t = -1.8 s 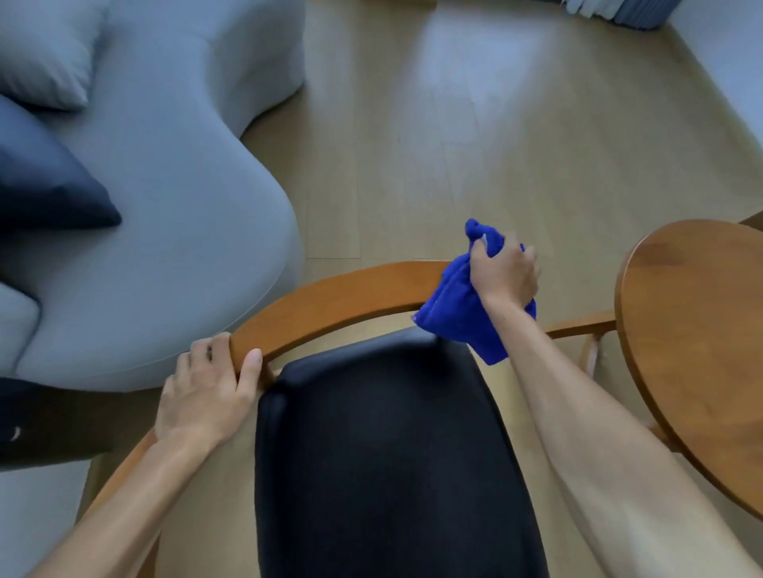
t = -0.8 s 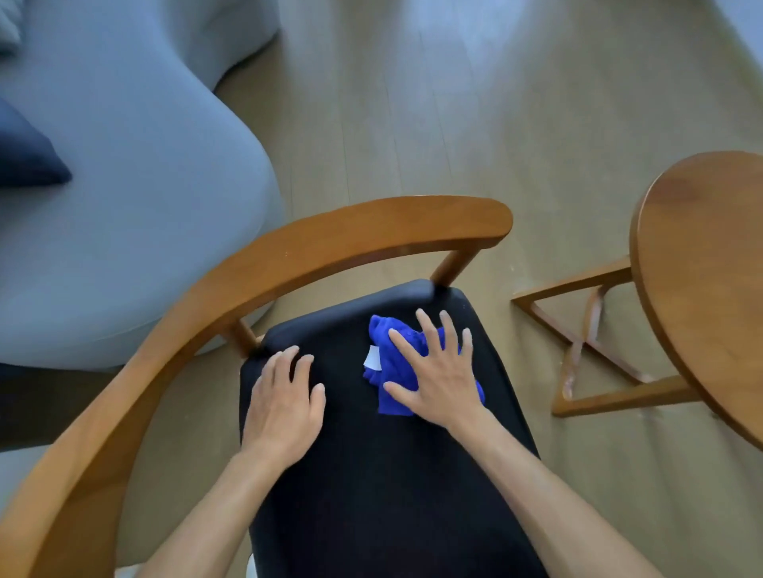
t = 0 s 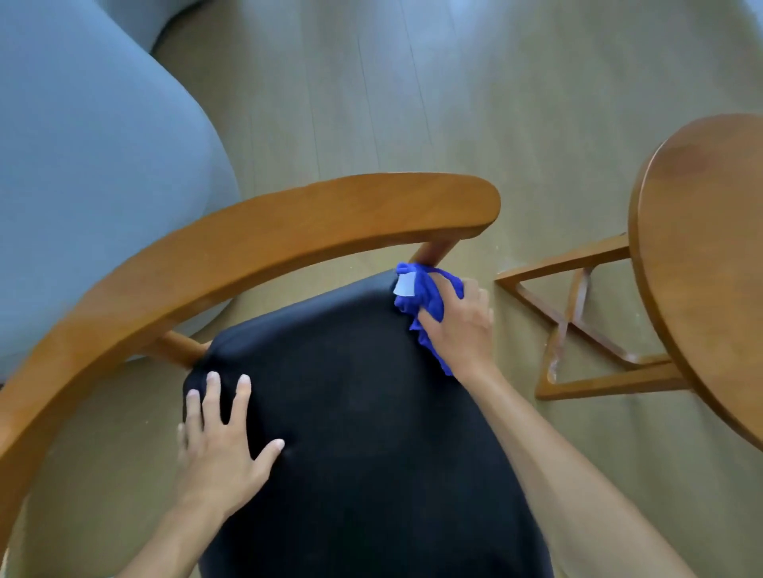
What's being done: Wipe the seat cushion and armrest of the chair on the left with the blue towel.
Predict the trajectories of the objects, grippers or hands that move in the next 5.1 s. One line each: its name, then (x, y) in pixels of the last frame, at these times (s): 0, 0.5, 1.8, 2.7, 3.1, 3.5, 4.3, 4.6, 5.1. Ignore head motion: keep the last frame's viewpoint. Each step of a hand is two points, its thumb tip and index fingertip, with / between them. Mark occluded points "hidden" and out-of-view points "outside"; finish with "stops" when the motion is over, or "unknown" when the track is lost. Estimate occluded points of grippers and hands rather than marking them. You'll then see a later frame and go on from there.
blue towel: (429, 310) (447, 335) outside (488, 480) outside (331, 436) outside hidden hidden
left hand: (283, 433)/(240, 373) (283, 426)/(238, 369) (241, 452)/(230, 388) (275, 479)/(229, 413) (273, 480)/(231, 414) (249, 488)/(223, 428) outside/(174, 573) unknown
right hand: (424, 306)/(433, 276) (444, 321)/(453, 310) outside/(320, 564) (482, 505)/(490, 463) outside (324, 464)/(336, 428) outside/(274, 569) unknown

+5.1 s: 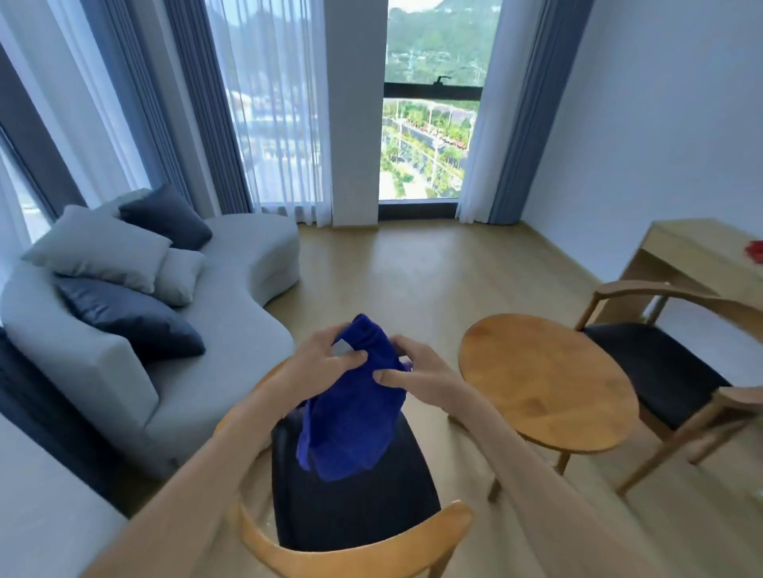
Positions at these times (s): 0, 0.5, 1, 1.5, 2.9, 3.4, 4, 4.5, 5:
blue towel: (353, 403) (421, 382) (409, 382) (411, 341) (398, 341) (391, 314) (392, 361) (404, 357) (411, 379)
left hand: (367, 345)/(378, 333) (413, 337)/(424, 328) (417, 300)/(419, 316) (413, 333)/(403, 289) (352, 365)/(355, 348) (291, 276)/(302, 281) (291, 262)/(310, 271) (389, 293)/(390, 303) (392, 305)/(391, 315)
right hand: (370, 372)/(373, 354) (439, 334)/(426, 324) (407, 335)/(415, 319) (426, 293)/(415, 302) (404, 215)/(409, 219) (491, 240)/(487, 241) (491, 275)/(468, 273) (421, 290)/(401, 293) (414, 299)/(397, 301)

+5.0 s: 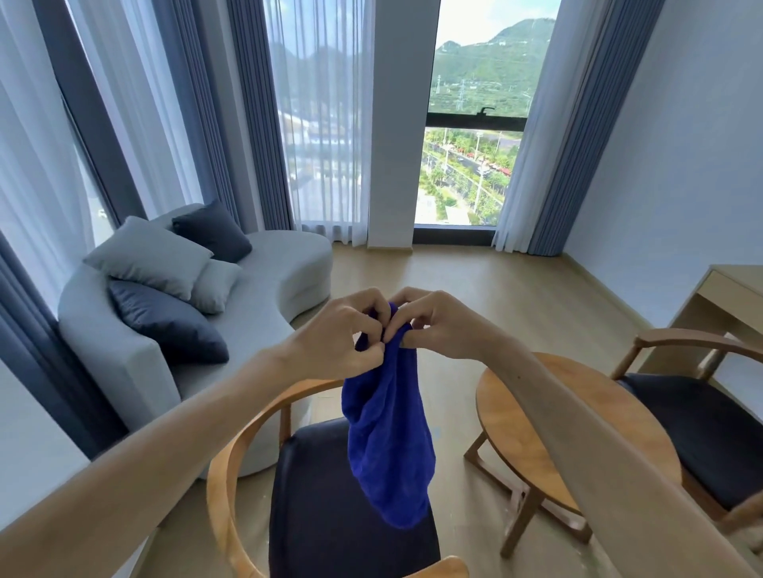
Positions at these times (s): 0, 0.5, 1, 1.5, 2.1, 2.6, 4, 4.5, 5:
blue towel: (389, 424) (407, 371) (380, 382) (382, 366) (403, 374) (386, 370) (378, 424) (360, 427) (374, 420)
left hand: (378, 343)/(375, 354) (370, 349)/(360, 338) (334, 292)/(335, 294) (317, 289)/(333, 306) (342, 319)/(337, 327) (345, 272)/(346, 262) (353, 369)/(359, 377) (350, 375)/(346, 382) (341, 373)/(335, 378)
right hand: (403, 338)/(383, 339) (426, 304)/(408, 297) (444, 323)/(435, 321) (439, 294)/(424, 294) (455, 294)/(437, 299) (458, 282)/(440, 281) (388, 405)/(379, 399) (396, 401)/(383, 399) (396, 408)/(387, 410)

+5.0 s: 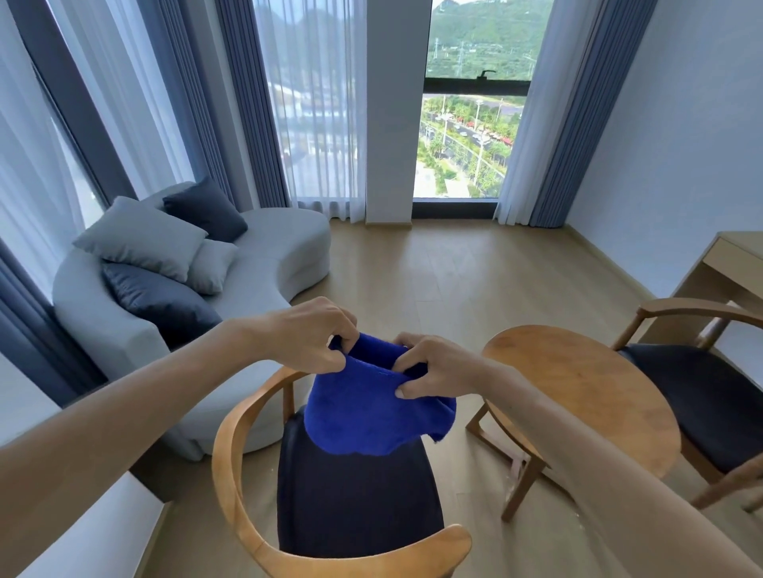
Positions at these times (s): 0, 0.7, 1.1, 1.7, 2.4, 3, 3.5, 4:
blue towel: (374, 400) (373, 382) (373, 375) (368, 370) (352, 375) (375, 532) (373, 565) (397, 566)
left hand: (338, 354)/(332, 359) (354, 347)/(347, 334) (347, 338)/(331, 337) (348, 327)/(352, 329) (354, 352)/(349, 320) (269, 503)/(266, 503) (255, 522)/(256, 517) (267, 535)/(265, 521)
right hand: (397, 388)/(387, 390) (428, 349)/(410, 343) (408, 328)/(394, 330) (355, 334)/(360, 326) (356, 361)/(362, 324) (369, 517)/(370, 479) (353, 566)/(366, 542) (393, 569)/(393, 538)

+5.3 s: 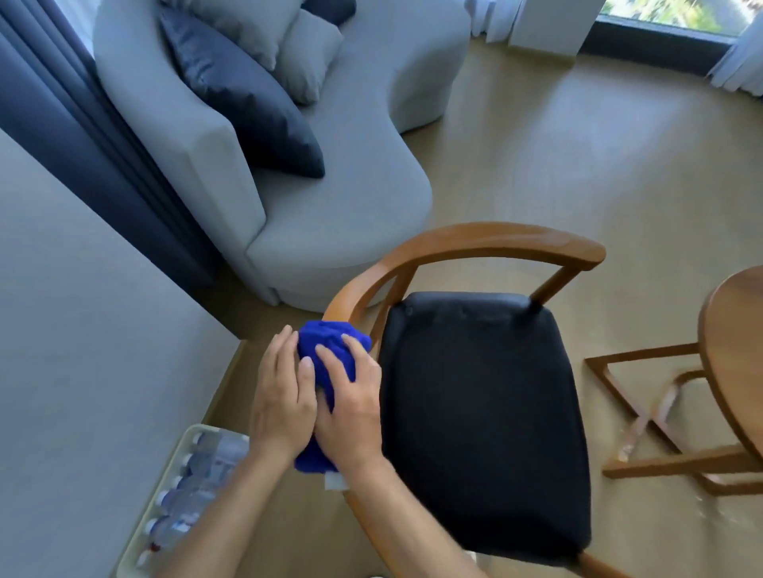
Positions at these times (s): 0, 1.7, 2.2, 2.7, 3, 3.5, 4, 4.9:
blue towel: (324, 391) (407, 400) (495, 310) (523, 317) (444, 423) (440, 358) (544, 344) (482, 401)
left hand: (305, 355)/(299, 326) (374, 288)/(359, 266) (372, 291)/(357, 268) (374, 287)/(356, 276) (376, 286)/(363, 261) (374, 285)/(366, 259) (372, 283)/(362, 261) (379, 284)/(373, 255)
right hand: (318, 378)/(319, 345) (394, 410)/(379, 403) (475, 302)/(479, 290) (513, 312)/(506, 296) (438, 418)/(423, 404) (436, 354)/(423, 338) (545, 337)/(531, 319) (461, 399)/(467, 376)

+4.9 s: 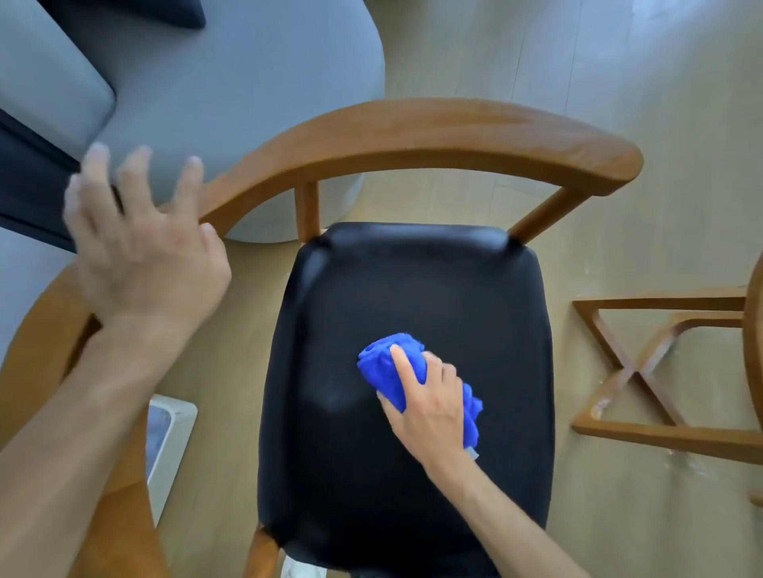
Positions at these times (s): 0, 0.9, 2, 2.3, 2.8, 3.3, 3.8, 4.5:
blue towel: (412, 391) (427, 391) (439, 135) (532, 144) (407, 310) (427, 291) (434, 362) outside
left hand: (204, 222)/(185, 161) (357, 409)/(329, 326) (327, 173)/(277, 121) (319, 187)/(278, 119) (312, 199)/(285, 118) (373, 340)/(344, 281) (378, 343)/(343, 280) outside
right hand: (384, 388)/(396, 354) (403, 407)/(401, 361) (416, 96)/(449, 77) (511, 109)/(544, 79) (384, 309)/(398, 265) (431, 291)/(411, 260) (435, 367)/(420, 332) outside

